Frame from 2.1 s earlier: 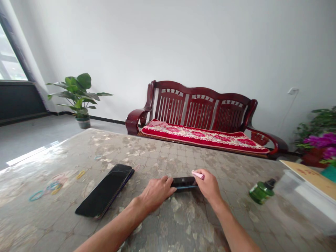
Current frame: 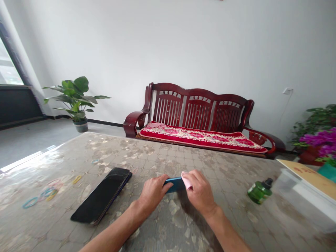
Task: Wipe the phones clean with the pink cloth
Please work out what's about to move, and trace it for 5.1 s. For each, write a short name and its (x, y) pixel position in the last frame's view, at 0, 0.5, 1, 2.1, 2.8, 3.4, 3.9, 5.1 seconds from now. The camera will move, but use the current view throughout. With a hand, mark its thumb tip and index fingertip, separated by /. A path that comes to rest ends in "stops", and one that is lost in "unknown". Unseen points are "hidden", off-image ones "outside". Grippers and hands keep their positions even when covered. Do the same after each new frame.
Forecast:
blue iridescent phone: (179, 183) (181, 183) (182, 183) (192, 174) (186, 175) (188, 175) (185, 178) (177, 181)
pink cloth: (186, 181) (201, 173) (202, 175) (204, 172) (198, 175) (203, 169) (198, 172) (178, 188)
left hand: (169, 183)/(168, 184) (169, 184)/(168, 185) (171, 183)/(172, 182) (187, 175)/(185, 177) (181, 176)/(182, 176) (180, 176)/(181, 175) (180, 174)/(179, 176) (168, 186)/(168, 188)
right hand: (189, 180)/(182, 176) (201, 174)/(196, 172) (201, 177)/(197, 174) (203, 173)/(198, 168) (202, 174)/(194, 166) (203, 170)/(198, 164) (199, 173)/(193, 165) (181, 188)/(172, 180)

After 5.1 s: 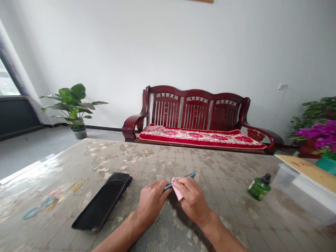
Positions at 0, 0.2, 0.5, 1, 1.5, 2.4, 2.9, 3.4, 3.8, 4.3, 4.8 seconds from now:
blue iridescent phone: (177, 183) (176, 181) (175, 181) (177, 183) (178, 184) (174, 183) (181, 181) (185, 180) (188, 179) (182, 178) (174, 187)
pink cloth: (177, 190) (188, 181) (184, 183) (189, 178) (194, 175) (180, 185) (199, 172) (197, 172) stops
left hand: (169, 188)/(168, 190) (169, 187)/(168, 189) (168, 186)/(168, 187) (168, 184)/(168, 187) (169, 186)/(169, 187) (169, 185)/(170, 185) (169, 184)/(172, 184) (177, 182)/(173, 185) (183, 179)/(180, 181) (177, 177)/(175, 180) (172, 175)/(170, 182)
right hand: (181, 189)/(171, 182) (191, 181)/(182, 176) (188, 182)/(179, 176) (193, 178)/(184, 174) (196, 175)/(189, 172) (185, 182)/(175, 178) (200, 175)/(194, 170) (200, 176)/(193, 170) (198, 175)/(192, 170) (197, 176)/(190, 172) (193, 172)/(190, 171)

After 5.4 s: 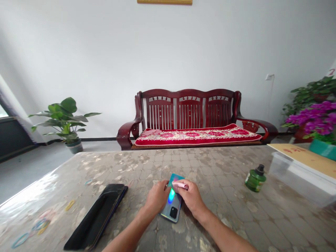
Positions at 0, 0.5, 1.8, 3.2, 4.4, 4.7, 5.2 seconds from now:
pink cloth: (180, 185) (180, 186) (176, 196) (174, 183) (180, 181) (181, 196) (179, 197)
left hand: (168, 188)/(170, 188) (170, 202)/(171, 194) (182, 230)/(180, 223) (180, 232)/(180, 223) (180, 233)/(181, 222) (180, 233)/(180, 223) (180, 230)/(180, 224)
right hand: (173, 186)/(173, 187) (175, 188)/(174, 187) (178, 192)/(170, 196) (176, 182)/(170, 186) (181, 181)/(176, 183) (183, 193)/(176, 196) (180, 193)/(174, 199)

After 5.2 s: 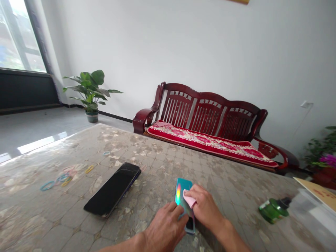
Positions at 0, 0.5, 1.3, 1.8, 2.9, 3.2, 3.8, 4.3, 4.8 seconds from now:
pink cloth: (189, 198) (185, 190) (180, 184) (181, 184) (184, 188) (181, 187) (181, 189) (181, 193) (181, 188)
left hand: (186, 231)/(186, 225) (186, 231)/(185, 228) (186, 232)/(183, 232) (185, 232)/(182, 231) (186, 232)/(184, 228) stops
right hand: (190, 195)/(183, 198) (187, 189)/(180, 193) (182, 188)/(177, 186) (180, 182)/(183, 187) (182, 185)/(183, 184) (183, 187)/(182, 191) (184, 190)/(179, 192) (185, 196)/(180, 198) (188, 191)/(182, 193)

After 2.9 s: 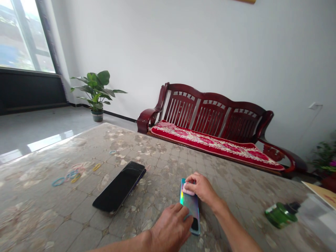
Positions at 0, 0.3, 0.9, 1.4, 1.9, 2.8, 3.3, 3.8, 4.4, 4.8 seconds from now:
right hand: (186, 186)/(187, 185) (187, 188)/(186, 192) (189, 191)/(184, 192) (190, 196)/(185, 198) (192, 191)/(186, 194) (196, 185)/(190, 188) (191, 187)/(185, 190) (188, 189)/(183, 194) (193, 193)/(188, 198) (196, 193)/(189, 196)

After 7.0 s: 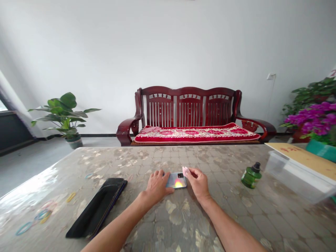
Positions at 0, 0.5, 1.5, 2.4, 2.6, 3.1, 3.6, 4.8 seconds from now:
blue iridescent phone: (175, 181) (167, 183) (168, 189) stops
pink cloth: (186, 172) (182, 179) (174, 181) (169, 184) (175, 180) (174, 181) (181, 178) (182, 180)
left hand: (171, 190)/(169, 176) (158, 195)/(161, 179) (164, 200)/(164, 182) (167, 201)/(165, 186) stops
right hand: (186, 170)/(184, 170) (185, 180)/(181, 183) (176, 182)/(175, 186) (172, 184)/(170, 188) (178, 181)/(175, 184) (178, 181)/(175, 185) (185, 178)/(181, 182) (185, 183)/(180, 185)

